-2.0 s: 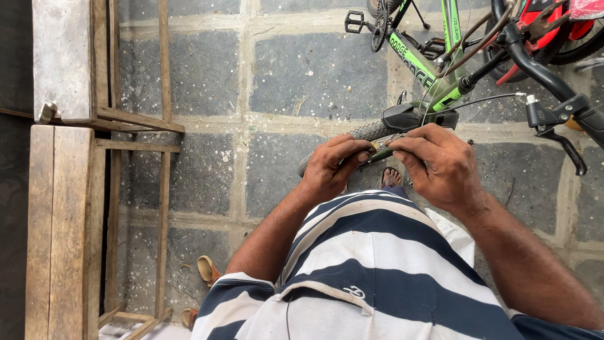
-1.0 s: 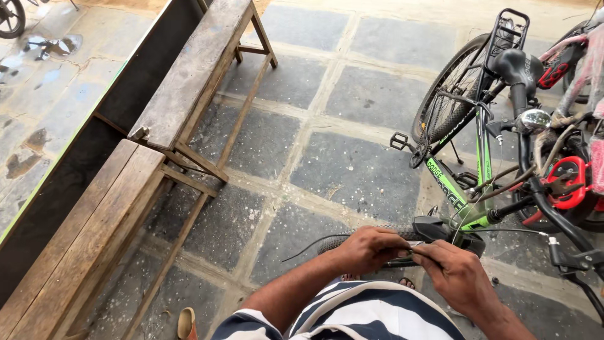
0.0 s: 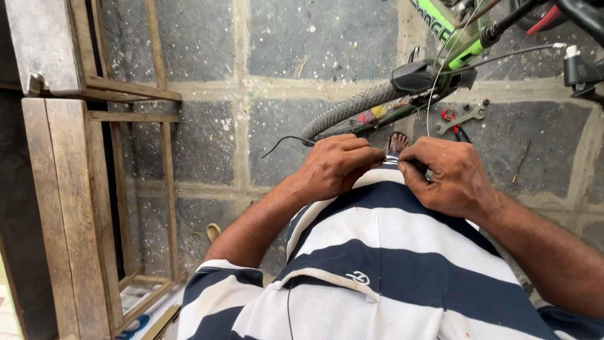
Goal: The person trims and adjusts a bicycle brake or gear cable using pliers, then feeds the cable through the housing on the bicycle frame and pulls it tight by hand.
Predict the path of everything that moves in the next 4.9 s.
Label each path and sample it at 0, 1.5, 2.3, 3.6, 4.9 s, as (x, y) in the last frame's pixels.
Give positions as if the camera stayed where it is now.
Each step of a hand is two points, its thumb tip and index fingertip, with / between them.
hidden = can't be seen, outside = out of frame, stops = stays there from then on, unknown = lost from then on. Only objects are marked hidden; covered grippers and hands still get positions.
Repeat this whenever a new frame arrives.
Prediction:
black cable housing: (304, 140) (306, 152) (308, 156) (311, 152) (307, 158)
thin silver brake cable: (434, 85) (452, 95) (459, 91) (451, 101) (433, 86)

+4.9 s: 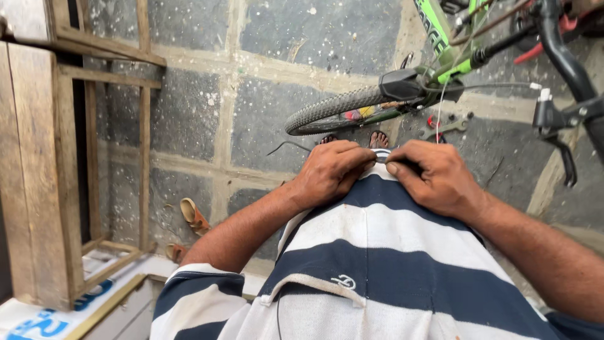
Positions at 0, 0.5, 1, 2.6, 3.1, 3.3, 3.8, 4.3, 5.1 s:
red-handled pliers: (538, 49) (538, 49) (538, 49) (525, 30) (455, 75) (424, 95) (342, 149) (288, 146) (288, 154)
black cable housing: (302, 147) (297, 156) (294, 162) hidden hidden hidden hidden (185, 165) (186, 167)
thin silver brake cable: (444, 90) (421, 90) (421, 93) (418, 89) hidden hidden hidden (276, 68) (283, 76)
left hand: (367, 171)/(374, 158) (367, 170)/(371, 156) (369, 168)/(369, 156) (331, 140)/(333, 133) (251, 161)/(258, 154) (247, 168)/(252, 160) (237, 146)/(246, 137) (230, 140)/(233, 128) (232, 142)/(235, 134)
right hand: (391, 167)/(390, 161) (381, 164)/(381, 160) (385, 163)/(386, 158) (525, 47)/(533, 33) unknown

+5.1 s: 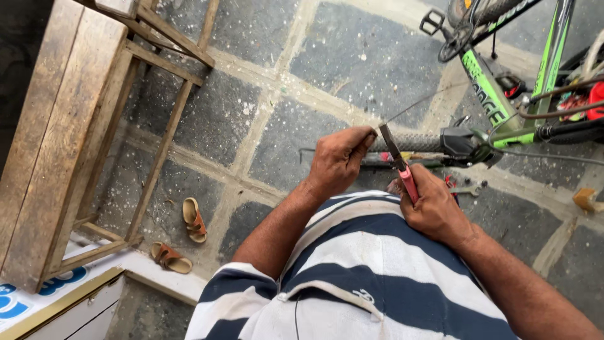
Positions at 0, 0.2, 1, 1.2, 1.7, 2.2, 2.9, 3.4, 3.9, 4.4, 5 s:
red-handled pliers: (399, 162) (399, 164) (399, 158) (400, 158) (397, 158) (403, 156) (407, 152) (409, 153) (414, 155) (411, 159) (418, 155)
black cable housing: (311, 150) (310, 148) (306, 139) (305, 140) (313, 140) (311, 141) (315, 135) (323, 136) (323, 133) (331, 135) (330, 133)
thin silver brake cable: (444, 90) (450, 89) (455, 100) (454, 106) (452, 101) (455, 107) (463, 101) (469, 103) (477, 106) (478, 106) (489, 105)
left hand: (371, 137)/(373, 130) (370, 136)/(371, 129) (374, 134)/(377, 119) (375, 134)/(377, 119) (376, 133)/(377, 122) (381, 129)/(382, 117) (387, 126)/(388, 115) (391, 126)/(392, 114) (394, 125)/(394, 116) (397, 127)/(397, 117) (401, 124)/(402, 113)
right hand: (405, 193)/(404, 182) (404, 194)/(406, 185) (392, 185)/(396, 177) (391, 184)/(395, 175) (400, 189)/(399, 180) (392, 182)/(398, 176) (393, 181)/(400, 176) (397, 182)/(403, 177) (400, 186)/(409, 182) (409, 192)/(411, 182) (406, 186)/(414, 178)

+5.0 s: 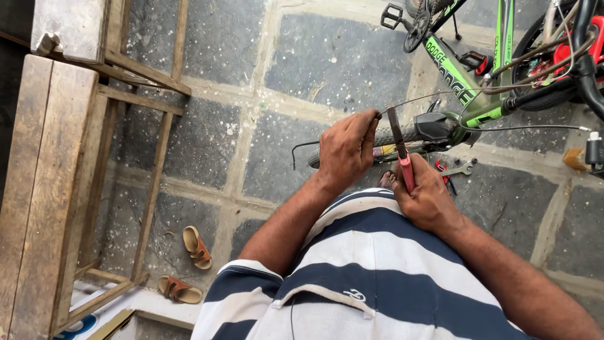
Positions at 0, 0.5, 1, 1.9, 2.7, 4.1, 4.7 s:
red-handled pliers: (401, 149) (408, 157) (396, 156) (418, 153) (418, 146) (425, 146) (422, 150)
black cable housing: (311, 143) (312, 136) (318, 135) (329, 134) (330, 132) (333, 134) (333, 129)
thin silver brake cable: (458, 91) (465, 105) (471, 98) (500, 102) (503, 86) (503, 92) (498, 96)
left hand: (377, 122)/(376, 112) (380, 125)/(382, 116) (370, 128)/(375, 121) (398, 123)/(399, 113) (398, 119)/(399, 110) stops
right hand: (396, 181)/(402, 172) (400, 186)/(406, 178) (403, 188)/(400, 169) (409, 183)/(417, 176) (412, 181)/(416, 171) (418, 179)/(422, 167) (423, 186)/(427, 174)

